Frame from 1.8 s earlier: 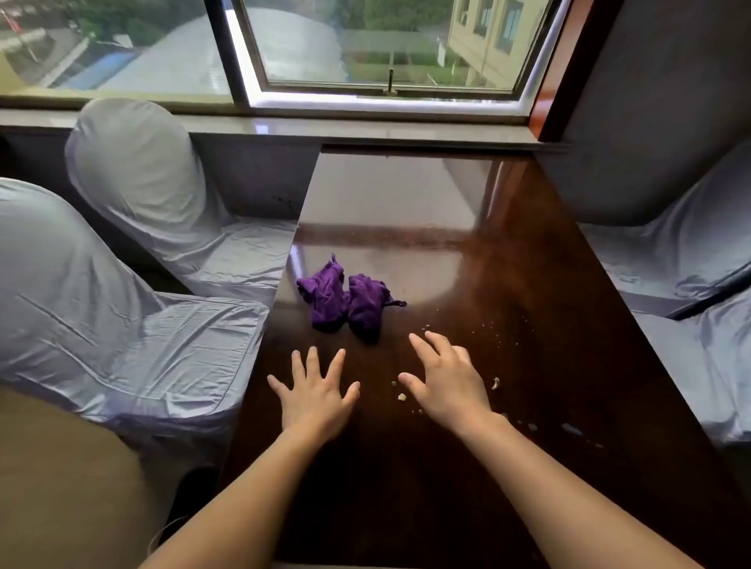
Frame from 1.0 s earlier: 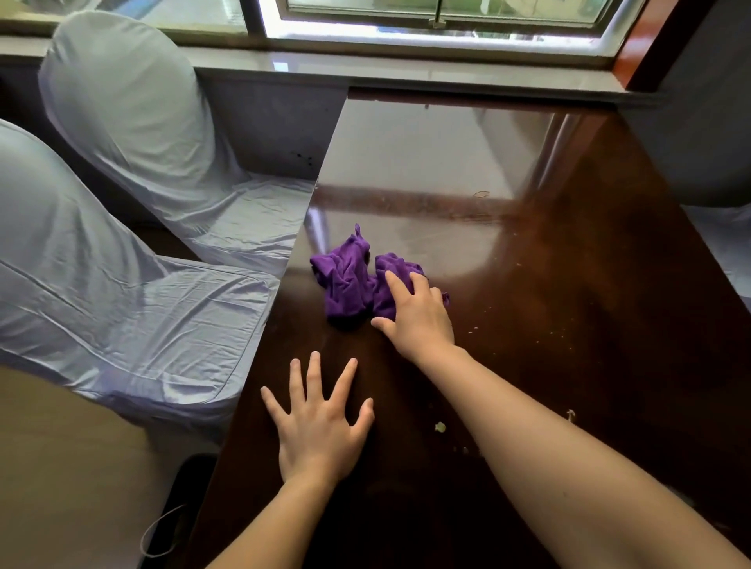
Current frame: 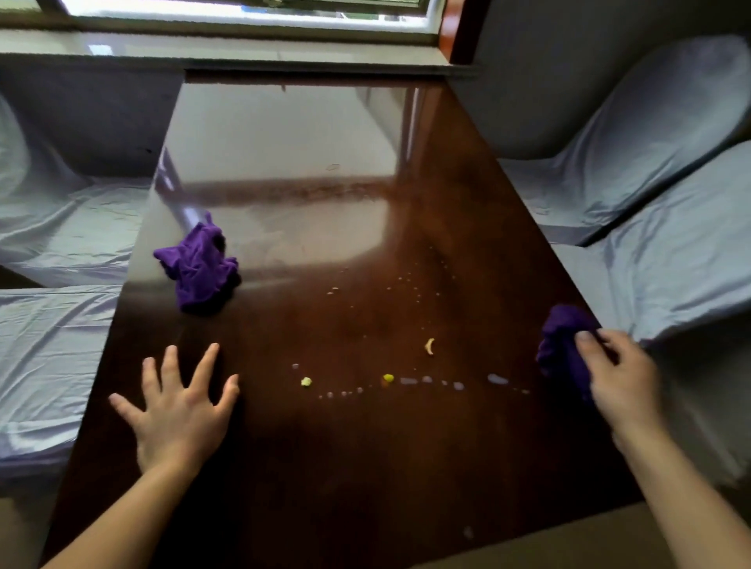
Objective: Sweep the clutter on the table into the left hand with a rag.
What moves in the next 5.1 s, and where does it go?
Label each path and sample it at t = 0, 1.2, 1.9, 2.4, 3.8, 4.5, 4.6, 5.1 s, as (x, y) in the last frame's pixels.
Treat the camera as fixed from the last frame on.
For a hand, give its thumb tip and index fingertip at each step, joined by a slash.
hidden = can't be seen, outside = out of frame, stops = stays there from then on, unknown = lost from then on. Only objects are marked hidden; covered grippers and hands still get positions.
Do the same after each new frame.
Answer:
purple rag: (567, 346) (431, 321) (415, 327) (414, 339) (262, 398) (208, 442) (213, 441) (276, 403)
small food scraps: (381, 372) (378, 372) (339, 387) (339, 387) (225, 413) (188, 422) (181, 424) (78, 471)
left hand: (234, 379)/(210, 346) (229, 393)/(213, 375) (232, 391)/(215, 377) (225, 392)/(214, 375) (182, 394)/(190, 370) (89, 417)/(93, 394) (78, 416)/(82, 397) (36, 432)/(69, 409)
right hand: (574, 336)/(579, 336) (414, 323)/(432, 306) (394, 329)/(408, 312) (407, 325)/(406, 315) (259, 379)/(254, 365) (230, 421)/(237, 409) (237, 416)/(240, 402) (275, 384)/(287, 370)

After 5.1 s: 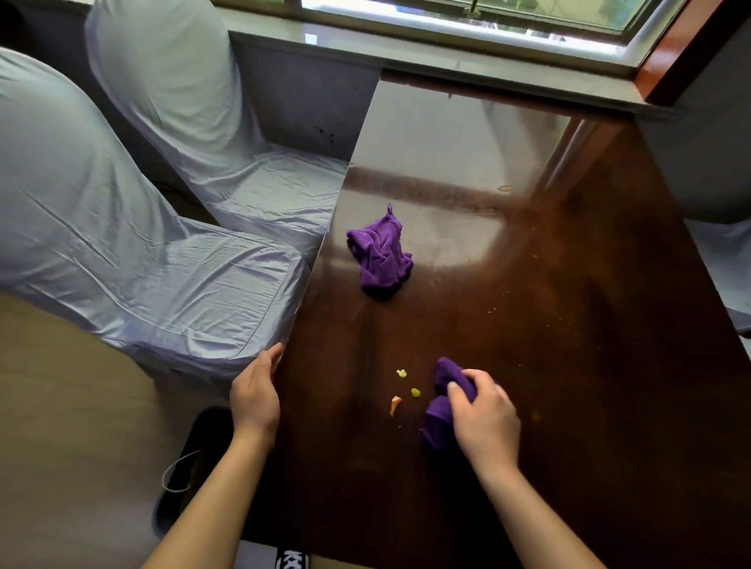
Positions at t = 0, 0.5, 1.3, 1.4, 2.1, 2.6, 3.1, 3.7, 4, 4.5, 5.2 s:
purple rag: (447, 402) (415, 372) (353, 330) (332, 337) (450, 406) (337, 416) (295, 403) (346, 437) (277, 418) (328, 439) (293, 440)
small food scraps: (404, 391) (404, 391) (404, 391) (404, 391) (404, 391) (310, 414) (299, 420) (286, 426) (270, 424) (274, 430) (274, 430)
left hand: (261, 354)/(280, 344) (254, 357)/(279, 350) (255, 367)/(283, 362) (256, 369)/(283, 363) (235, 381)/(268, 372) (233, 382)/(266, 372) (234, 383)/(264, 372) (225, 388)/(256, 373) (225, 388)/(256, 372) (223, 391)/(253, 374) (221, 409)/(250, 391)
right hand: (446, 384)/(453, 375) (416, 349)/(417, 339) (343, 314)/(339, 305) (321, 326)/(319, 314) (448, 396)/(455, 383) (344, 400)/(351, 386) (287, 397)/(287, 382) (348, 433)/(348, 415) (287, 412)/(286, 395) (333, 428)/(336, 412) (306, 422)/(299, 407)

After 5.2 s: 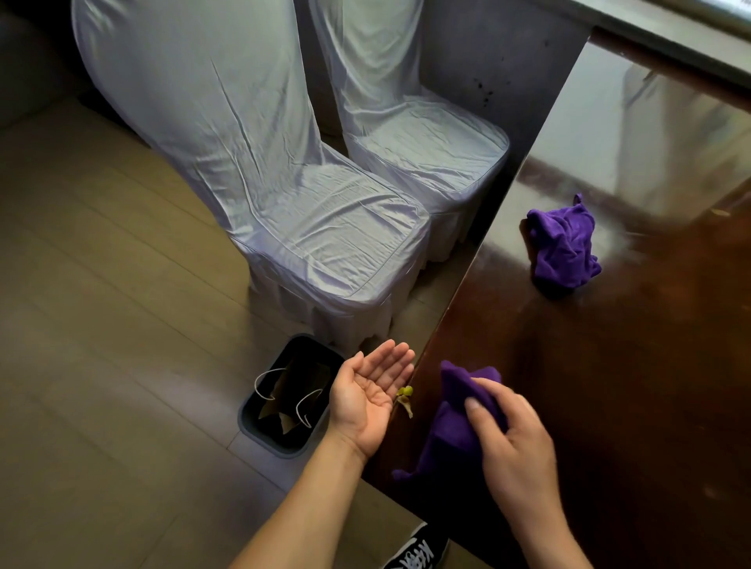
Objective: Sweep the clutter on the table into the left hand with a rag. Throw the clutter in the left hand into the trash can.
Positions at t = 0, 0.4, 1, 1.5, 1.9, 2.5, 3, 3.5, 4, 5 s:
purple rag: (456, 419) (418, 414) (482, 424) (381, 400) (480, 425) (415, 419) (432, 424) (431, 423) (427, 412) (411, 399)
small food scraps: (405, 397) (399, 396) (390, 386) (391, 386) (392, 386) (386, 396) (386, 397) (387, 401) (349, 394) (272, 361)
left hand: (369, 354)/(400, 347) (368, 354)/(399, 346) (370, 359)/(398, 350) (368, 357)/(399, 351) (369, 358)/(399, 352) (360, 367)/(390, 361) (364, 370)/(390, 364) (374, 372)/(398, 373) (332, 368)/(356, 363) (260, 335)/(284, 337)
right hand: (472, 406)/(470, 388) (420, 404)/(422, 386) (497, 406)/(493, 384) (389, 387)/(387, 366) (497, 407)/(485, 388) (423, 405)/(418, 392) (448, 408)/(440, 394) (447, 406)/(441, 392) (429, 396)/(433, 378) (404, 399)/(413, 375)

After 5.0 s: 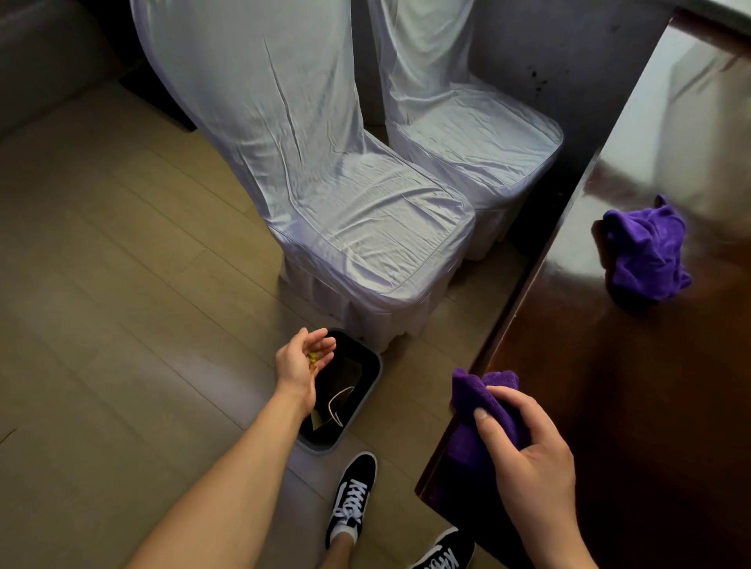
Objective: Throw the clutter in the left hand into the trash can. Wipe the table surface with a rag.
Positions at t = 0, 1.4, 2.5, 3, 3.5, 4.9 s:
purple rag: (479, 417) (483, 420) (746, 399) (734, 251) (725, 268) (725, 268)
purple rag: (647, 251) (647, 251) (647, 251) (647, 251) (644, 235) outside
left hand: (304, 331)/(327, 334) (288, 315)/(315, 315) (614, 323)/(608, 291) (627, 313)/(603, 266) (620, 316)/(594, 274) outside
right hand: (475, 417)/(484, 391) (483, 420)/(490, 393) outside (746, 247)/outside (623, 250)/(664, 226) outside

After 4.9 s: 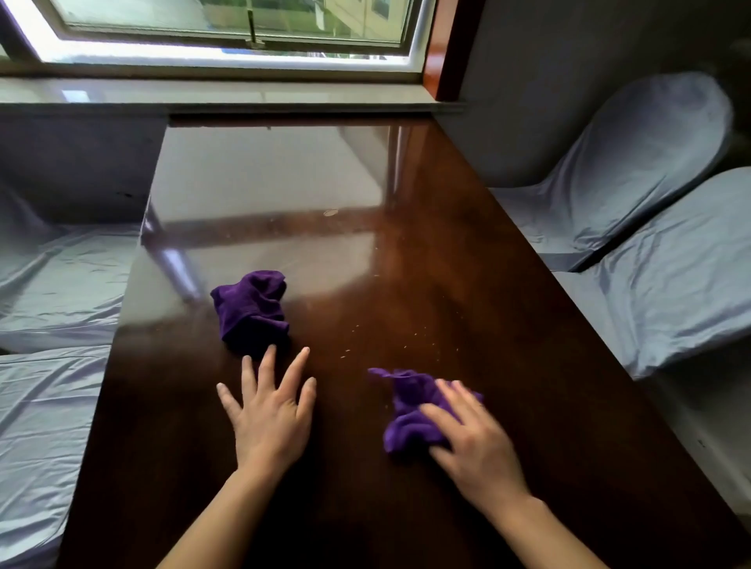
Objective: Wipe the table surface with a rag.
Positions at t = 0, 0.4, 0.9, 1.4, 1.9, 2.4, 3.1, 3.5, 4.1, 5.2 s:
purple rag: (418, 408) (457, 340) (438, 383) (370, 397) (453, 315) (367, 435) (392, 381) (443, 298) (422, 262) (435, 331)
left hand: (310, 381)/(301, 348) (314, 384)/(296, 350) (315, 384)/(297, 349) (312, 384)/(297, 349) (311, 384)/(296, 348) (305, 385)/(297, 355) (316, 392)/(303, 356) (345, 361)/(337, 323) (337, 335)/(319, 308) (331, 340)/(317, 312)
right hand: (432, 454)/(426, 412) (450, 365)/(455, 338) (469, 411)/(456, 375) (376, 447)/(359, 403) (446, 336)/(448, 312) (387, 465)/(366, 439) (424, 404)/(403, 373) (428, 321)/(431, 296) (417, 274)/(414, 258) (453, 352)/(439, 328)

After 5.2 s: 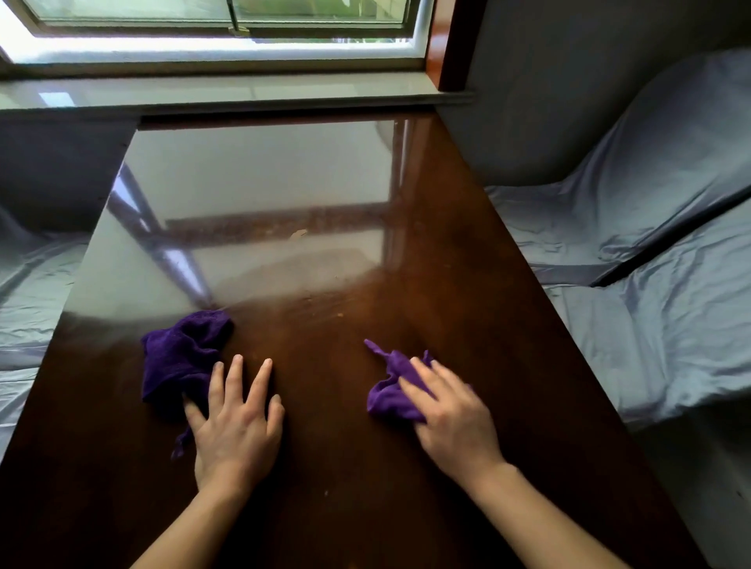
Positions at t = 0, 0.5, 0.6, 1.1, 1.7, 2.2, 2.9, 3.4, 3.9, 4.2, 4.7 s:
purple rag: (401, 386) (440, 376) (379, 445) (468, 384) (373, 472) outside outside (62, 405) (70, 352) (76, 438) (238, 448)
left hand: (275, 397)/(264, 360) (274, 397)/(264, 361) (274, 398)/(265, 362) (225, 498)/(223, 448) (186, 559)/(184, 495) outside outside outside/(6, 458) (40, 502)/(35, 467) (29, 507)/(42, 476) (41, 556)/(54, 505)
right hand: (419, 417)/(406, 383) (442, 421)/(436, 382) (396, 488)/(381, 436) (465, 422)/(465, 388) (412, 512)/(393, 464) outside outside (76, 427)/(75, 384) (82, 364)/(79, 341) (88, 463)/(71, 428) (239, 514)/(236, 455)

